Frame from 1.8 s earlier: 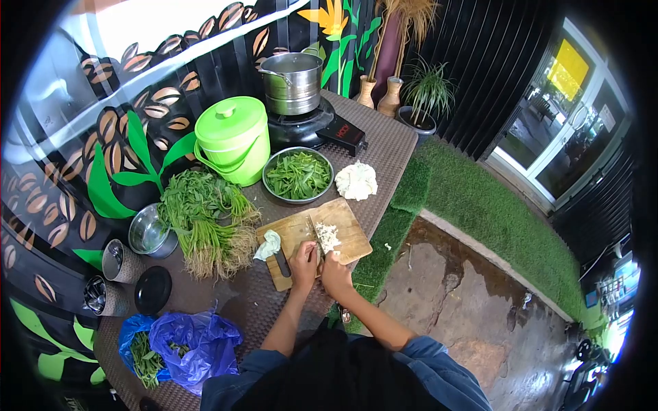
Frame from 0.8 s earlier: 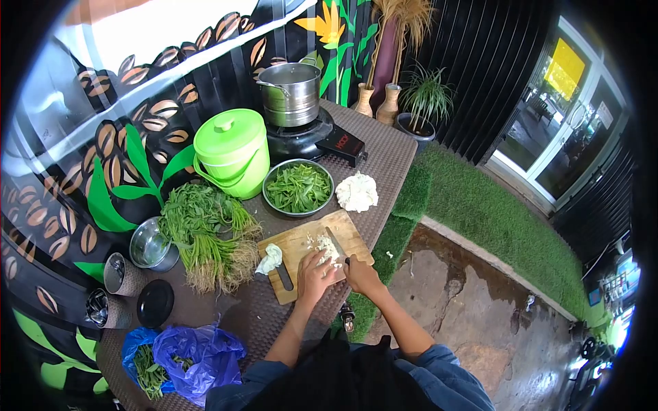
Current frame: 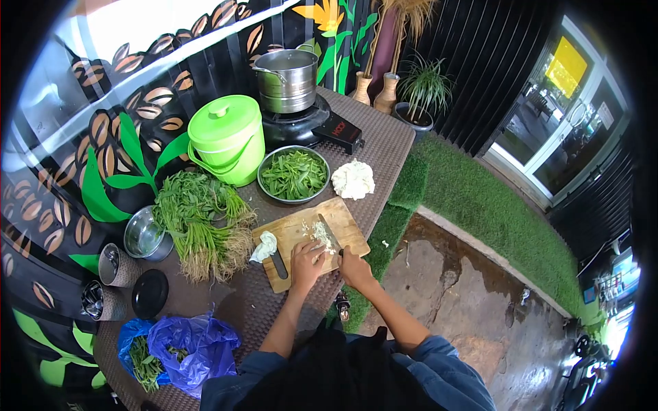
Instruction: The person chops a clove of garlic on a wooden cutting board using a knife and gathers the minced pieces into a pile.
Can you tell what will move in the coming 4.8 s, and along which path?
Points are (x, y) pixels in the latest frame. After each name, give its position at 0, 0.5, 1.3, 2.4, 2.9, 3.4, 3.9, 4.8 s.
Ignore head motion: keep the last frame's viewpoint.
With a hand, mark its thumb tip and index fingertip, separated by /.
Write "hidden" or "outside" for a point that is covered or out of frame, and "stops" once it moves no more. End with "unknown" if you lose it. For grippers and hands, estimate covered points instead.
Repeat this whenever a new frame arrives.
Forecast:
left hand: (326, 252)/(325, 244) (325, 252)/(324, 245) (322, 250)/(323, 245) (323, 252)/(324, 245) (322, 252)/(323, 246) (319, 249)/(314, 243) (313, 249)/(313, 243) (310, 255)/(311, 248)
right hand: (339, 255)/(347, 253) (334, 255)/(344, 252) (333, 257)/(343, 255) (329, 250)/(340, 248) (329, 248)/(340, 245) (348, 245)/(350, 245) (336, 249)/(345, 246) (339, 246)/(346, 242)

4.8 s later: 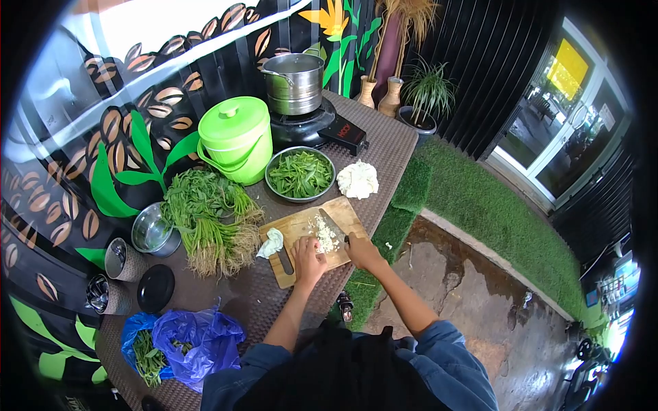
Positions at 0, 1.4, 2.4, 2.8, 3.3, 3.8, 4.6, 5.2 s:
kitchen knife with black handle: (339, 231) (335, 236) (329, 242) stops
left hand: (315, 251)/(317, 244) (328, 254)/(327, 250) (326, 252)/(326, 249) (327, 253)/(325, 252) (326, 252)/(324, 251) (325, 252)/(324, 249) (322, 250)/(315, 242) (312, 231)/(313, 227)
right hand: (344, 243)/(351, 239) (339, 249)/(347, 244) (332, 259)/(342, 255) (331, 255)/(341, 252) (330, 256)/(341, 255) (328, 259)/(339, 256) (334, 256)/(343, 252) (335, 257)/(343, 251)

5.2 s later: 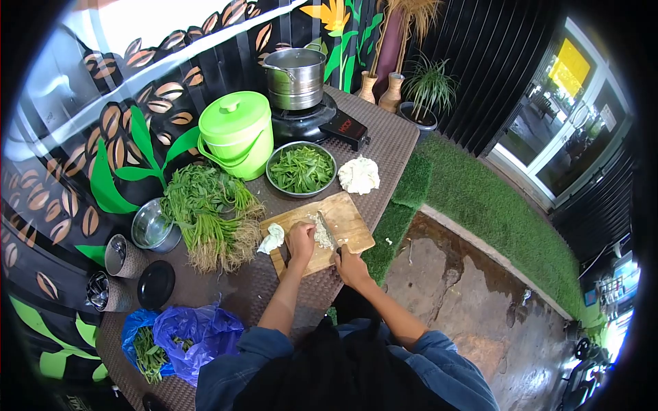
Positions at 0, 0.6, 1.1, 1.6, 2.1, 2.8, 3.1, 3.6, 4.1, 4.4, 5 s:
left hand: (313, 226)/(314, 222) (310, 237)/(312, 232) (318, 238)/(316, 234) (320, 240)/(319, 237) stops

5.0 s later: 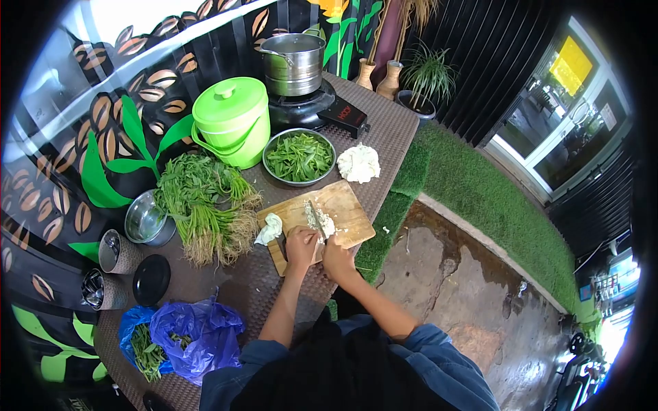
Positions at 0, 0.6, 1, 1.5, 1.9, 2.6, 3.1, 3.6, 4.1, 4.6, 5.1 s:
kitchen knife with black handle: (320, 226) (321, 222) (321, 227) (318, 222) (317, 228) (319, 226) (315, 225) (314, 225) (314, 225) (342, 219) (327, 221)
right hand: (324, 247)/(333, 242) (325, 241)/(334, 237) (324, 243)/(334, 239) (324, 241)/(332, 238) (321, 249)/(332, 246) (323, 245)/(333, 240) (320, 246)/(331, 241) (320, 245)/(330, 243) (317, 244)/(330, 242) (344, 235)/(349, 232) (326, 240)/(339, 234)

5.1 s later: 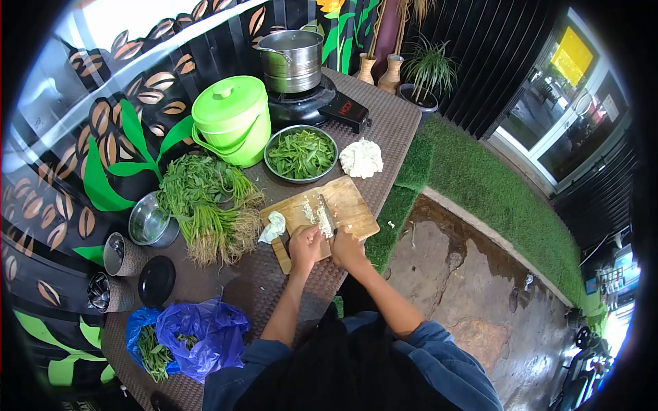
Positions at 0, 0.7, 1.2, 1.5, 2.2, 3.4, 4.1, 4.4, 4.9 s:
kitchen knife with black handle: (330, 218) (328, 216) (324, 222) (336, 215) (344, 203) (334, 217) stops
right hand: (330, 236)/(343, 231) (329, 235)/(342, 226) (324, 243)/(337, 236) (344, 227)/(350, 226) (355, 211)/(360, 206) (336, 235)/(346, 233) stops

